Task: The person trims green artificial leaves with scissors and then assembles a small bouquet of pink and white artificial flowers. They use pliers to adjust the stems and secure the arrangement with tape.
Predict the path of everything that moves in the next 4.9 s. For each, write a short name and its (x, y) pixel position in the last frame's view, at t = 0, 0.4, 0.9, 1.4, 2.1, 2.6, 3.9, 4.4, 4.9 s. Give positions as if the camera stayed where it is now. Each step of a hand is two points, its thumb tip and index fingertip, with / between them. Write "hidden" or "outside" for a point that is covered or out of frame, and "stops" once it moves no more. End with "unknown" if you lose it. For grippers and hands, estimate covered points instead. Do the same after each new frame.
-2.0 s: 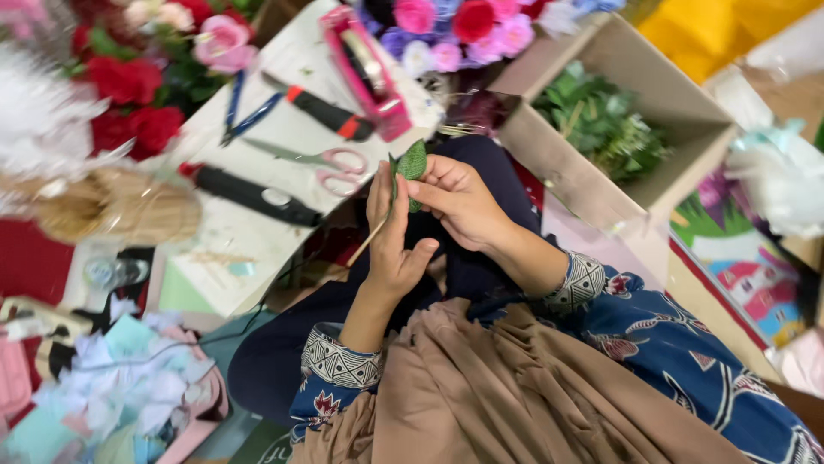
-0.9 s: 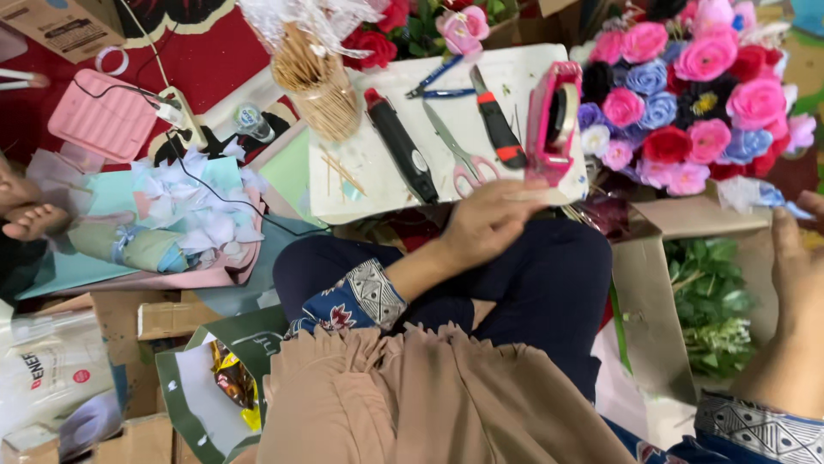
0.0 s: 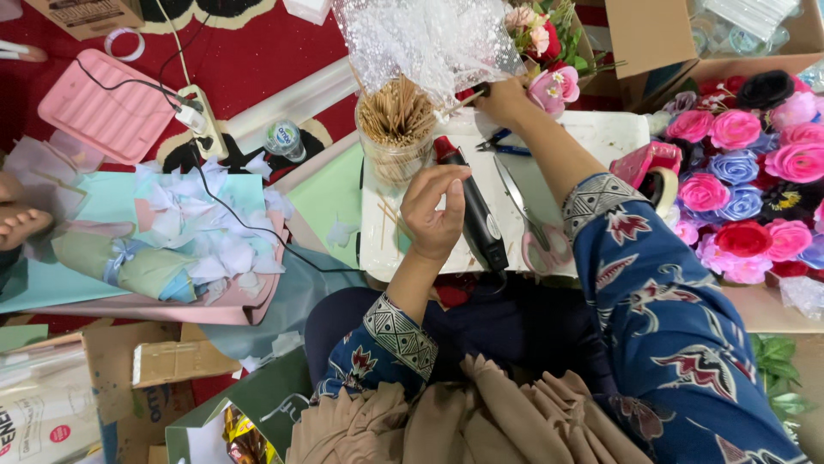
pale pink artificial flower sprig: (528, 28) (528, 28) (528, 28) (527, 34) (525, 12) hidden (571, 215) (576, 213) (569, 213)
left hand: (455, 180)/(467, 173) (453, 175)/(466, 171) (451, 172)/(464, 168) (447, 169)/(460, 167) (447, 163)/(461, 161) (459, 173)/(471, 171) (547, 239)/(547, 231) (565, 252)/(555, 235) (561, 251)/(555, 235)
right hand: (474, 99)/(486, 104) (464, 104)/(466, 105) (466, 93)/(464, 96) (518, 88)/(509, 75) (519, 43)/(511, 28) outside (540, 267)/(537, 260) (545, 267)/(541, 261) (547, 271)/(549, 262)

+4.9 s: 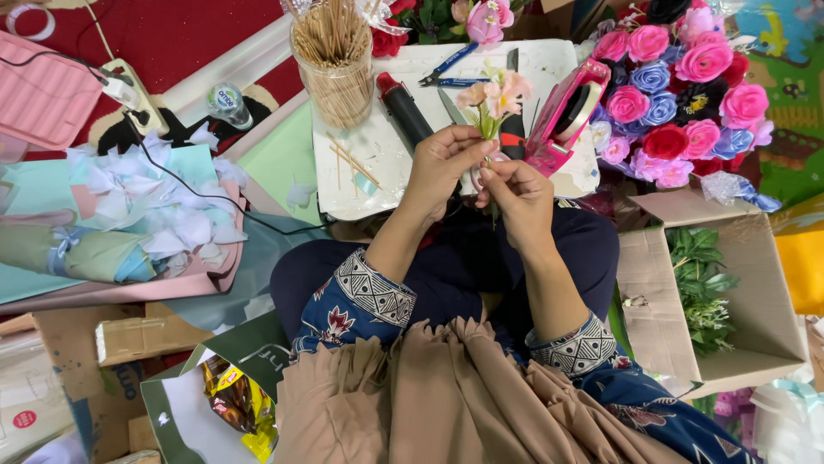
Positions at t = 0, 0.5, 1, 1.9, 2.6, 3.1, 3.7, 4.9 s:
pale pink artificial flower sprig: (493, 106) (488, 87) (476, 82) (502, 73) (513, 82) (546, 132) (373, 60) outside
left hand: (491, 144)/(486, 133) (491, 135)/(493, 134) (484, 132)/(485, 129) (487, 139)/(483, 132) (507, 159)/(503, 151) (512, 166)/(514, 156) (441, 134)/(444, 96) (411, 138)/(426, 106)
right hand: (484, 171)/(486, 164) (485, 169)/(488, 159) (491, 176)/(491, 167) (511, 172)/(505, 166) (491, 177)/(492, 171) (501, 182)/(506, 172) (489, 177)/(494, 162) (473, 84)/(474, 74)

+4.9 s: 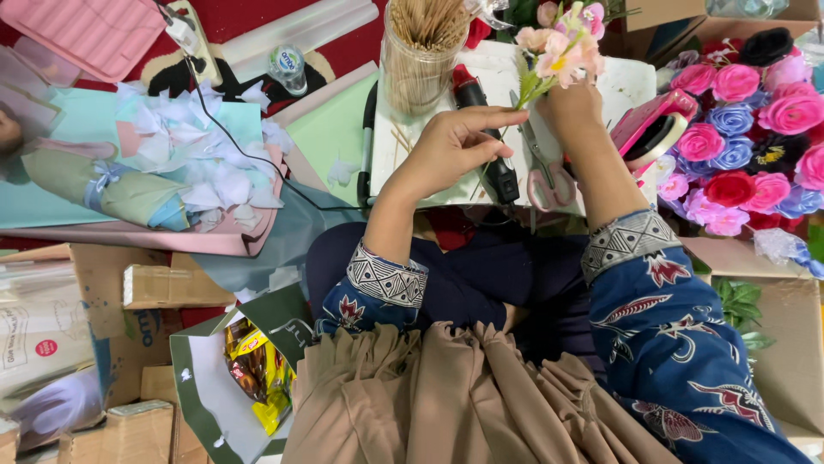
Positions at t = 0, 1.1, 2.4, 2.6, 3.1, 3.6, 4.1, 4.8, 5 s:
pale pink artificial flower sprig: (554, 62) (612, 93) (621, 105) (621, 101) (622, 99) (621, 100) (627, 107) (624, 125) (614, 118)
blue-handled cutting pliers: hidden (601, 204) (597, 212) (595, 210) (594, 205) (591, 205) (588, 205) (575, 207) (576, 208)
left hand: (501, 144)/(527, 116) (569, 189)/(593, 141) (568, 195)/(600, 147) (569, 193)/(599, 145) (571, 190)/(601, 143) (569, 190)/(600, 143) (567, 191)/(606, 149) (565, 197)/(606, 159) (564, 196)/(605, 160)
right hand: (548, 97)/(550, 87) (584, 212)/(583, 184) (581, 217)/(576, 194) (582, 216)/(575, 193) (584, 213)/(574, 190) (580, 214)/(573, 194) (575, 215)/(571, 194) (561, 209)/(570, 210) (559, 206)/(568, 208)

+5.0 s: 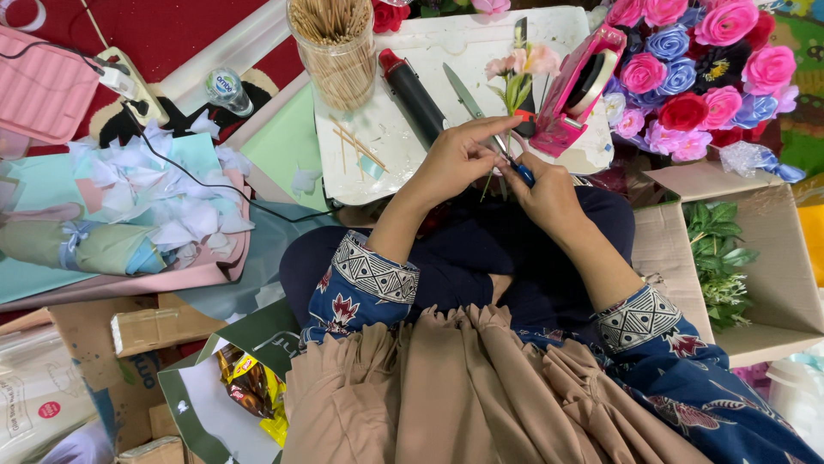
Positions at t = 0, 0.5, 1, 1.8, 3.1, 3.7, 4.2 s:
pale pink artificial flower sprig: (521, 72) (419, 29) (403, 34) (473, 40) (389, 5) (477, 45) (505, 62)
blue-handled cutting pliers: (520, 169) (484, 110) (488, 105) (494, 96) stops
short wooden stick: hidden hidden hidden hidden hidden (497, 128) (506, 152)
left hand: (496, 160)/(522, 116) (411, 122)/(427, 74) (399, 112)/(407, 69) (455, 109)/(457, 86) (384, 95)/(387, 55) (494, 116)/(491, 96) (510, 136)/(466, 84)
right hand: (503, 170)/(513, 170) (479, 123)/(484, 95) (441, 98)/(434, 91) (567, 46)/(563, 21) (392, 125)/(400, 133) (497, 135)/(500, 127) (503, 146)/(502, 141)

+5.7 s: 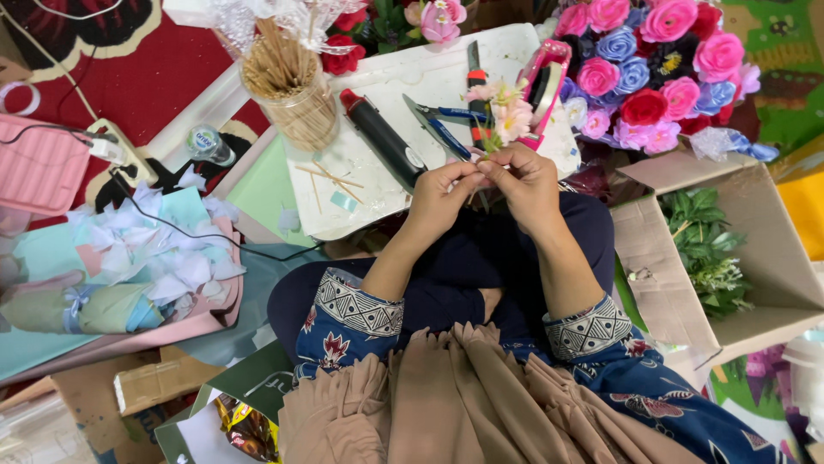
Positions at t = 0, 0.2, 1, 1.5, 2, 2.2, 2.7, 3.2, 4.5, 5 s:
pale pink artificial flower sprig: (500, 116) (487, 109) (481, 112) (514, 99) (521, 98) (519, 98) (506, 98) (505, 94) (506, 94) (512, 90)
pink tape dispenser: (542, 93) (542, 93) (527, 101) (519, 101) stops
left hand: (484, 174)/(486, 172) (476, 167)/(480, 165) (482, 163)/(485, 160) (509, 149)/(513, 145) (516, 145)/(522, 145) (514, 147)/(521, 146) (504, 143)/(509, 143) stops
right hand: (482, 162)/(489, 162) (511, 150)/(524, 143) (515, 151)/(538, 139) (534, 112)/(528, 125) (530, 118)/(529, 126) (529, 117)/(529, 124) (518, 111)/(523, 114) (520, 130)/(524, 128) (519, 144)/(522, 151) (520, 146)/(527, 151)

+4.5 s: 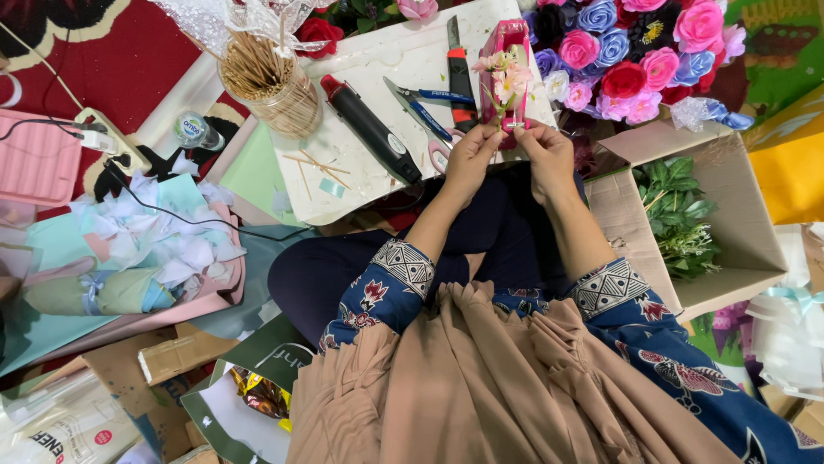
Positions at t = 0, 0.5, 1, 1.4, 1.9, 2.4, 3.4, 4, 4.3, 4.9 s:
pale pink artificial flower sprig: (503, 77) (510, 75) (498, 75) (475, 81) (488, 106) (500, 106) (545, 148) (536, 151) (488, 127) (484, 131)
short wooden stick: hidden hidden hidden hidden (471, 207) (475, 209) (500, 230) hidden hidden hidden
left hand: (499, 133)/(506, 135) (504, 134)/(510, 136) (503, 130)/(507, 130) (476, 152)/(480, 150) (477, 175)/(481, 177) (484, 180)/(486, 186) (515, 208)/(516, 218) (498, 198)/(499, 190) (482, 189)/(483, 187) (480, 191)/(481, 191)
right hand: (517, 130)/(520, 137) (518, 134)/(525, 139) (538, 152)/(543, 148) (532, 176)/(535, 170) (489, 179)/(491, 172) (484, 180)/(485, 167) (515, 209)/(510, 203) (499, 190)/(514, 154) (499, 185)/(497, 157) (485, 186)/(484, 175)

